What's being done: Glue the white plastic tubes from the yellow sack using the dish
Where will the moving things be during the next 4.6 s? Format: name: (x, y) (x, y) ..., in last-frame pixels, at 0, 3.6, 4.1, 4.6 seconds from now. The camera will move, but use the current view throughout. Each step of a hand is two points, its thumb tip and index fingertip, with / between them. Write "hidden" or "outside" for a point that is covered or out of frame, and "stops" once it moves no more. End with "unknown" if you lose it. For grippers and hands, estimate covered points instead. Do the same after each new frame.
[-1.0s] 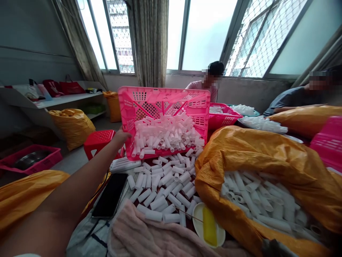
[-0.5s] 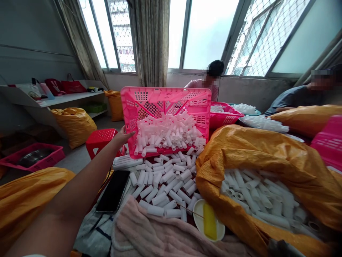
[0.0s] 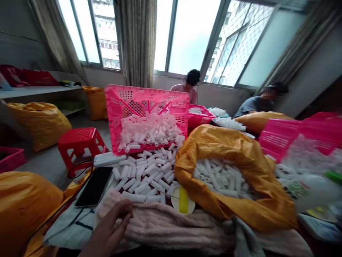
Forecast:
yellow woven sack of tubes: (227, 171) (235, 166) (229, 167) (234, 172)
left hand: (129, 219)/(131, 207) (223, 184)/(223, 193) (227, 189)/(227, 186) (208, 168)/(210, 165)

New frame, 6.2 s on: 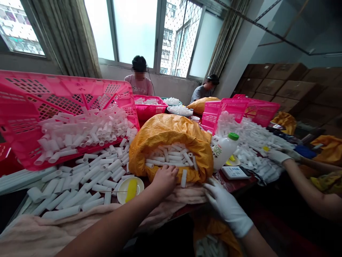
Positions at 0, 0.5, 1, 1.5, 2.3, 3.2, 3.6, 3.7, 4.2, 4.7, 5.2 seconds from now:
long white plastic tube: (184, 178) (184, 177) (167, 178) (151, 184) (146, 185) (134, 180) (131, 184) (132, 184) (130, 195) (133, 187) (141, 184)
left hand: (181, 182)/(180, 178) (176, 205)/(176, 201) (103, 191)/(108, 189) (110, 188)/(110, 192) (108, 192)/(111, 196) (110, 191)/(119, 188) (109, 193)/(119, 188) (109, 193)/(120, 188) (109, 192)/(119, 188) (102, 194)/(110, 194) (108, 191)/(114, 180)
right hand: (206, 190)/(201, 184) (180, 178)/(182, 182) (166, 185)/(166, 179) (152, 186)/(151, 181) (150, 184)/(147, 179) (140, 181)/(134, 178) (140, 185)/(135, 183) (142, 185)/(136, 182) (139, 198)/(134, 201) (142, 182)/(142, 178) (150, 178)/(150, 180)

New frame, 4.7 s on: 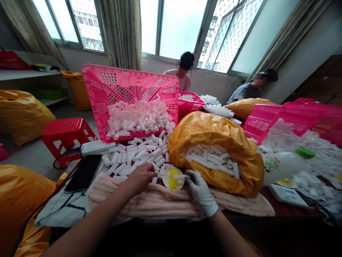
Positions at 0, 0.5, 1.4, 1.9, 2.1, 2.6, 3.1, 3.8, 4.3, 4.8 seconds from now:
long white plastic tube: (180, 177) (191, 177) (182, 190) (184, 204) (187, 218) (212, 250) hidden hidden hidden hidden
short white plastic tube: hidden (159, 170) (171, 193) (176, 207) (178, 220) (198, 247) hidden hidden hidden hidden
long white plastic tube: hidden hidden hidden hidden hidden hidden hidden (201, 173) (179, 169) (176, 176)
short white plastic tube: hidden hidden hidden hidden hidden hidden (150, 175) (162, 173) (162, 174) (163, 176)
left hand: (152, 175)/(157, 177) (161, 175)/(164, 167) (173, 196)/(172, 196) (186, 216)/(184, 215) (186, 232)/(184, 230) (194, 255)/(192, 243) (150, 179)/(148, 178) (156, 176)/(159, 174) (161, 176)/(160, 176) (160, 178)/(159, 178)
right hand: (188, 176)/(186, 172) (199, 174)/(195, 175) (189, 190)/(187, 186) (187, 192)/(185, 201) (190, 204)/(186, 212) (232, 248)/(224, 240) outside (205, 175)/(204, 169) (185, 168)/(178, 166) (183, 179)/(178, 176)

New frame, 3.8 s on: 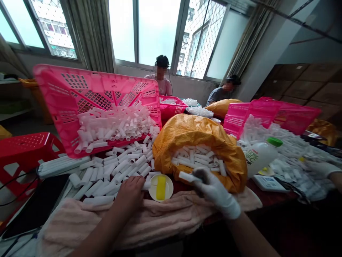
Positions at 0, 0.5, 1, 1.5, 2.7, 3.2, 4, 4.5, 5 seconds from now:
long white plastic tube: (189, 177) (165, 177) (163, 186) (163, 192) (174, 229) (185, 233) hidden hidden hidden
short white plastic tube: (146, 185) (148, 186) (148, 188) (148, 186) (166, 235) (173, 237) hidden hidden hidden
long white plastic tube: hidden hidden hidden hidden hidden hidden (232, 176) (183, 178) (164, 183)
left hand: (139, 190)/(143, 186) (146, 189)/(145, 189) (145, 191)/(144, 191) (147, 190)/(144, 190) (178, 251)/(177, 249) (182, 252)/(183, 241) (141, 178)/(141, 177) (147, 192)/(149, 190) (146, 191)/(150, 189)
right hand: (193, 179)/(192, 173) (172, 174)/(164, 174) (171, 188)/(165, 185) (171, 194)/(165, 193) (175, 214)/(175, 227) (196, 219)/(192, 222) (229, 174)/(227, 174) (188, 180)/(183, 172) (171, 184)/(163, 182)

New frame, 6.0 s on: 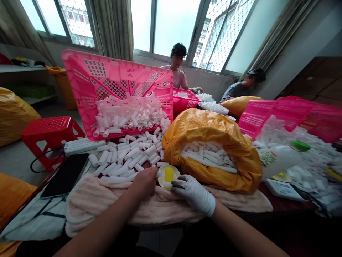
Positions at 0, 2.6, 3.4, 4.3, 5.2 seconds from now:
long white plastic tube: hidden hidden (218, 153) (175, 165) (171, 176)

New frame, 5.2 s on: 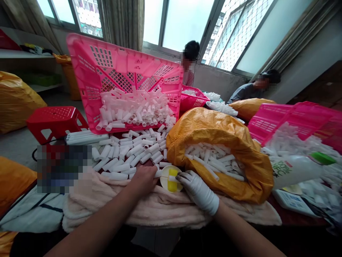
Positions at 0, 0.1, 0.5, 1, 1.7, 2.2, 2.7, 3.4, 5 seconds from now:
long white plastic tube: (174, 178) (174, 179) (172, 184) (173, 174) (182, 191) hidden hidden hidden hidden
short white plastic tube: (158, 173) (157, 174) (157, 173) (160, 176) (174, 192) hidden hidden hidden hidden
long white plastic tube: hidden hidden hidden hidden hidden hidden hidden (198, 172) (244, 256)
short white plastic tube: hidden hidden hidden hidden hidden hidden (132, 170) (153, 172) (211, 236)
left hand: (157, 177)/(155, 176) (157, 177)/(155, 176) (158, 176)/(155, 176) (163, 180)/(162, 176) (174, 195)/(169, 193) (154, 190)/(156, 189) (133, 168)/(130, 166) (154, 175)/(150, 176) (217, 247)/(211, 236)
right hand: (181, 182)/(173, 177) (183, 182)/(175, 176) (183, 189)/(175, 185) (182, 175)/(182, 168) (183, 181)/(180, 185) unknown

